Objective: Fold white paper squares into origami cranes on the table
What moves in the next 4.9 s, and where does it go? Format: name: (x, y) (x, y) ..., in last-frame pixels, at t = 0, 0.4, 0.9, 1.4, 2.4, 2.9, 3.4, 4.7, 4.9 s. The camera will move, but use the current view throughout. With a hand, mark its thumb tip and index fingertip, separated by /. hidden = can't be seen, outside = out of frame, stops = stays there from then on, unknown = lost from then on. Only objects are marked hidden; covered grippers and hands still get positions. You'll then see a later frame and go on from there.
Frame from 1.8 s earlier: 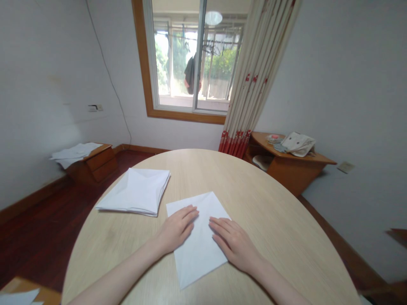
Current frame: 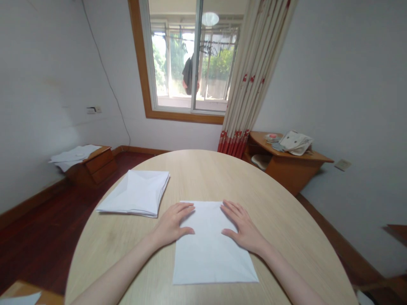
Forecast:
white paper square: (209, 236) (209, 236) (209, 236) (209, 234) (208, 234) (208, 241) (208, 246) (204, 235) (204, 235)
left hand: (196, 232)/(197, 209) (191, 233)/(191, 202) (193, 232)/(193, 200) (193, 230)/(194, 197) (188, 214)/(172, 185) (173, 204)/(189, 202) (190, 218)/(200, 231) (199, 236)/(205, 222) (199, 236)/(205, 221)
right hand: (222, 230)/(220, 207) (220, 233)/(223, 200) (221, 233)/(227, 197) (223, 227)/(233, 194) (236, 215)/(246, 195) (246, 217)/(241, 202) (232, 226)/(227, 232) (213, 238)/(202, 221) (211, 238)/(202, 220)

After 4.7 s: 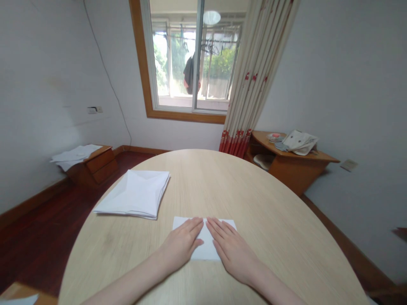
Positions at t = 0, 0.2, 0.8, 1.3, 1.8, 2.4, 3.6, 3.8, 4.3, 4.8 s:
white paper square: (205, 238) (206, 238) (206, 238) (205, 237) (203, 238) (202, 238) (208, 224) (208, 227) (207, 229) (207, 234)
left hand: (200, 239)/(206, 224) (200, 239)/(206, 223) (199, 237)/(199, 218) (194, 236)/(192, 217) (185, 220)/(192, 212) (181, 228)/(192, 223) (185, 214)/(188, 202) (189, 220)/(195, 209) (193, 225)/(189, 221) (200, 243)/(198, 231)
right hand: (214, 241)/(203, 223) (213, 241)/(203, 222) (211, 242)/(211, 219) (211, 241)/(214, 218) (213, 243)/(207, 223) unknown

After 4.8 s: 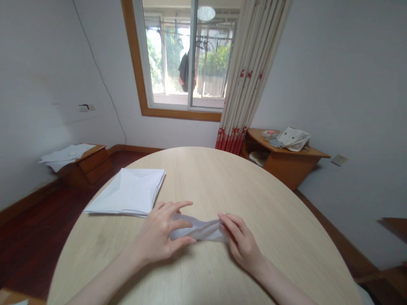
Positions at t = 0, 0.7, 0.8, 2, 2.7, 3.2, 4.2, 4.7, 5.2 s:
white paper square: (202, 230) (201, 226) (201, 227) (207, 220) (205, 218) (208, 213) (209, 215) (208, 219) (208, 224)
left hand: (195, 239)/(193, 227) (185, 244)/(198, 236) (184, 243)/(198, 239) (171, 222)/(193, 211) (175, 230)/(189, 193) (185, 217)/(185, 189) (192, 218)/(196, 202) (196, 220)/(201, 214) (197, 223)/(205, 213)
right hand: (228, 228)/(220, 213) (225, 229)/(218, 213) (225, 229)/(218, 212) (229, 219)/(234, 204) (228, 222)/(230, 202) (230, 220)/(239, 197) (228, 225)/(225, 204) (224, 225)/(219, 203) (221, 237)/(215, 210)

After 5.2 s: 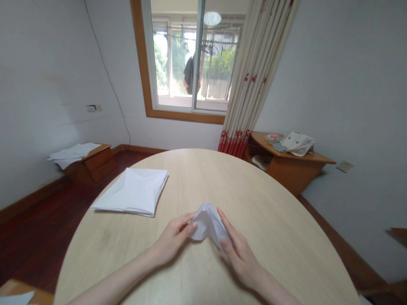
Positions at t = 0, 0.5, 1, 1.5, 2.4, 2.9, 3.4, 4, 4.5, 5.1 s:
white paper square: (209, 225) (209, 227) (210, 234) (211, 237) (200, 238) (197, 240) (199, 255) (201, 247) stops
left hand: (198, 223)/(206, 214) (198, 236)/(205, 216) (199, 251)/(215, 233) (199, 237)/(207, 221) (192, 216)/(189, 207) (187, 211)/(182, 202) (195, 220)/(191, 211) (194, 222)/(198, 212) (202, 291)/(205, 225) (202, 279)/(206, 225)
right hand: (221, 238)/(216, 211) (218, 233)/(217, 209) (219, 237)/(217, 214) (219, 229)/(218, 213) (210, 241)/(214, 206) (210, 243)/(210, 218) (211, 231)/(208, 224) (205, 228)/(204, 228) (211, 229)/(209, 230) (213, 240)/(201, 236)

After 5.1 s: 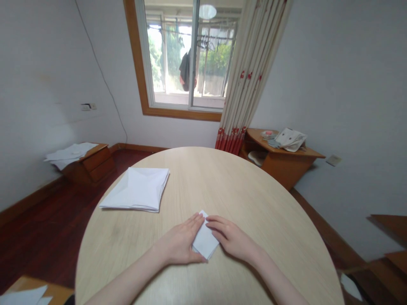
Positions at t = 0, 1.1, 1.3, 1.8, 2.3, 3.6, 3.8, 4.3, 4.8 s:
left hand: (205, 263)/(207, 218) (209, 262)/(204, 212) (208, 263)/(202, 211) (206, 263)/(205, 206) (205, 267)/(205, 226) (208, 268)/(202, 223) (209, 267)/(206, 222) (205, 270)/(206, 223) (210, 264)/(201, 222)
right hand: (214, 230)/(203, 227) (212, 250)/(206, 225) (211, 246)/(209, 224) (219, 216)/(218, 218) (218, 214)/(217, 220) (218, 221)/(212, 222) (216, 222)/(210, 223) (213, 229)/(209, 229) (215, 234)/(212, 230)

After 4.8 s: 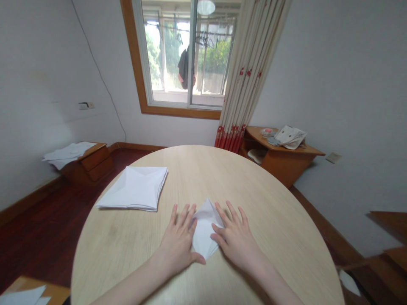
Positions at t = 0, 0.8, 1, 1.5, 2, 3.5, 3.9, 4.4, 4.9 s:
white paper square: (206, 230) (205, 231) (205, 230) (206, 229) (206, 227) (207, 229) (205, 226) (205, 221) (204, 221)
left hand: (209, 264)/(200, 221) (212, 265)/(197, 226) (208, 268)/(196, 223) (207, 266)/(196, 220) (207, 240)/(196, 220) (196, 247)/(203, 222) (191, 234)/(199, 222) (186, 221)/(191, 224) (203, 231)/(193, 222)
right hand: (214, 233)/(211, 228) (218, 228)/(214, 229) (221, 227)/(214, 227) (223, 227)/(217, 231) (220, 225)/(217, 229) (222, 218)/(213, 213) (216, 219)/(214, 216) (213, 225)/(218, 222) (211, 221)/(214, 225)

